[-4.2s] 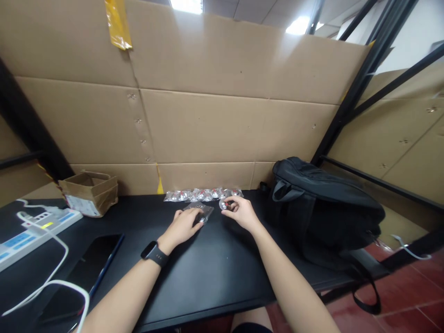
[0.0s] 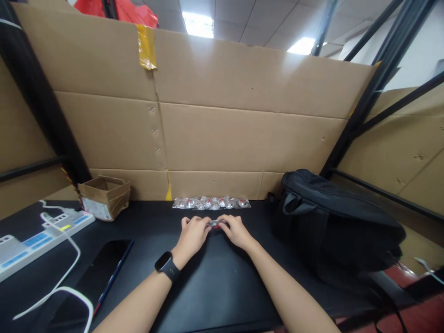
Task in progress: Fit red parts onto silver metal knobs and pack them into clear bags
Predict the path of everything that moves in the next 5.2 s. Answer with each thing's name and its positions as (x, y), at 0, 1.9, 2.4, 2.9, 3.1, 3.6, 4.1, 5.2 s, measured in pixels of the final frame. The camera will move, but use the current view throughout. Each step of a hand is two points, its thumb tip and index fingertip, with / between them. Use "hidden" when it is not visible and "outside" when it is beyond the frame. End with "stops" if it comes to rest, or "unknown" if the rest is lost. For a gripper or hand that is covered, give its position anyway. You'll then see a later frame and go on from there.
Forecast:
clear plastic bag: (214, 224) (196, 221) (196, 221) (196, 221) (196, 221) (196, 221) (208, 214) (147, 221)
silver metal knob: (214, 225) (197, 220) (197, 220) (197, 220) (197, 220) (197, 220) (209, 211) (210, 239)
right hand: (220, 224)/(216, 223) (235, 237)/(230, 230) (240, 245)/(234, 238) (242, 248)/(236, 242) (239, 247)/(235, 236) (231, 232)/(236, 219) (212, 219)/(213, 207) (217, 235)/(209, 229)

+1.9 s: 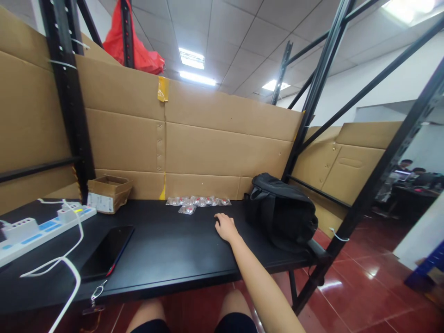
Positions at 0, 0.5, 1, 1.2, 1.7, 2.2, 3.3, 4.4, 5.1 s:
clear plastic bag: (187, 210) (187, 210) (187, 210) (187, 210) (187, 210) (197, 205) (149, 209) (156, 209) (156, 209)
silver metal knob: (188, 210) (188, 210) (188, 210) (188, 210) (188, 210) (198, 204) (198, 225) stops
right hand: (217, 224)/(214, 219) (221, 228)/(217, 225) (223, 230)/(218, 227) (221, 230)/(218, 224) (215, 221)/(219, 213) (201, 210)/(201, 203) (204, 223)/(197, 219) (202, 214)/(201, 212) (197, 218)/(201, 205)

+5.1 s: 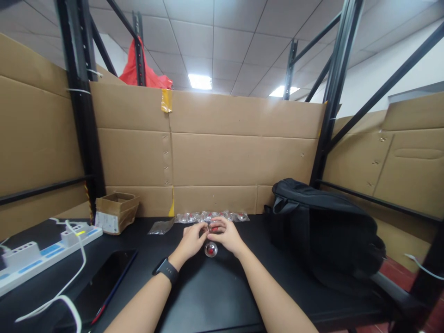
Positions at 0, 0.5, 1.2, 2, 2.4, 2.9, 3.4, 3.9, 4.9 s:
clear plastic bag: (161, 227) (161, 227) (161, 227) (161, 227) (161, 227) (161, 227) (161, 227) (153, 224) (144, 226)
silver metal knob: (211, 249) (211, 249) (211, 250) (209, 230) (212, 224) (232, 232) (235, 234) (240, 230) (239, 231)
left hand: (208, 232)/(209, 232) (196, 227)/(198, 228) (211, 242)/(212, 248) (208, 227)/(208, 228) (205, 226)/(206, 227) (194, 235)/(198, 229) (194, 237)/(195, 236) (177, 227)/(177, 219) (178, 230)/(173, 224)
right hand: (208, 239)/(211, 222) (225, 237)/(225, 226) (229, 237)/(229, 229) (207, 240)/(206, 226) (216, 225)/(214, 221) (232, 237)/(227, 230) (233, 236)/(231, 233) (239, 231)/(237, 227) (237, 233)/(235, 226)

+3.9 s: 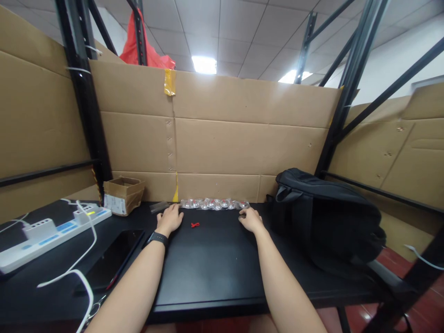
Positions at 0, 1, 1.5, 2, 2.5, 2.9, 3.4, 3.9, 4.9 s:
clear plastic bag: (187, 203) (187, 203) (191, 203) (211, 213) (212, 210) (211, 208) (214, 211) (210, 211) (212, 215)
silver metal knob: hidden hidden (190, 205) (210, 215) (207, 213) (209, 208) (212, 210) (209, 212) (218, 215)
left hand: (182, 212)/(181, 205) (183, 215)/(178, 209) (192, 201)/(191, 196) (211, 208)/(208, 211) (206, 207)/(206, 207) (210, 207)/(210, 201) (210, 207)/(208, 205) (206, 206)/(201, 205) (208, 213)/(207, 203)
right hand: (241, 218)/(240, 214) (239, 220)/(237, 213) (225, 215)/(223, 211) (213, 217)/(214, 207) (224, 210)/(224, 210) (216, 213)/(214, 211) (216, 214)/(214, 214) (215, 217)/(212, 215) (220, 212)/(219, 213)

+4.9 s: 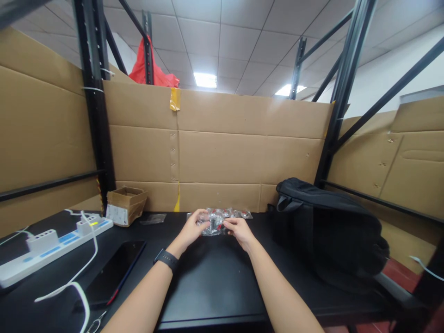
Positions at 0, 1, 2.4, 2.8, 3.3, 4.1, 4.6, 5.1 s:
clear plastic bag: (214, 226) (211, 229) (219, 220) (221, 222) (159, 210) (157, 215) (150, 218) (150, 218)
silver metal knob: (219, 225) (223, 240) (227, 237) (227, 237) (227, 237) (227, 237) (227, 238) (221, 236)
left hand: (209, 223)/(208, 213) (214, 221)/(211, 218) (213, 227)/(217, 227) (211, 227)/(216, 229) (155, 213)/(160, 212) (153, 222)/(154, 220) (190, 224)/(198, 215) (207, 229)/(212, 226)
right hand: (222, 222)/(221, 223) (216, 226)/(215, 223) (227, 221)/(227, 211) (230, 224)/(228, 214) (228, 222)/(227, 215) (230, 222)/(228, 216) (230, 244)/(223, 233) (219, 233)/(218, 232)

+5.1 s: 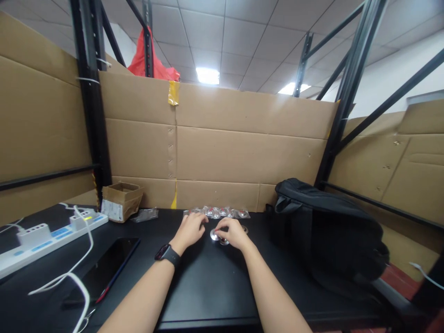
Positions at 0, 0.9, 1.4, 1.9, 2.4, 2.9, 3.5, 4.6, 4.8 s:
silver metal knob: (217, 236) (223, 238) (223, 238) (223, 238) (223, 238) (223, 239) (219, 237) (243, 225) (242, 225)
small red part: hidden (212, 224) (211, 221) (195, 214) (194, 222) (193, 230) stops
left hand: (203, 228)/(208, 226) (216, 223)/(216, 223) (215, 224)/(215, 225) (197, 218)/(199, 217) (202, 228)/(205, 221) (222, 239)/(221, 241) (216, 238)/(220, 238) (190, 220)/(193, 216) (194, 223)/(196, 220)
right hand: (215, 233)/(214, 232) (215, 226)/(218, 212) (212, 227)/(212, 217) (224, 218)/(227, 210) (238, 233)/(239, 222) (237, 226)/(236, 220) (229, 225)/(229, 220) (237, 232)/(239, 224) (238, 232)/(239, 227)

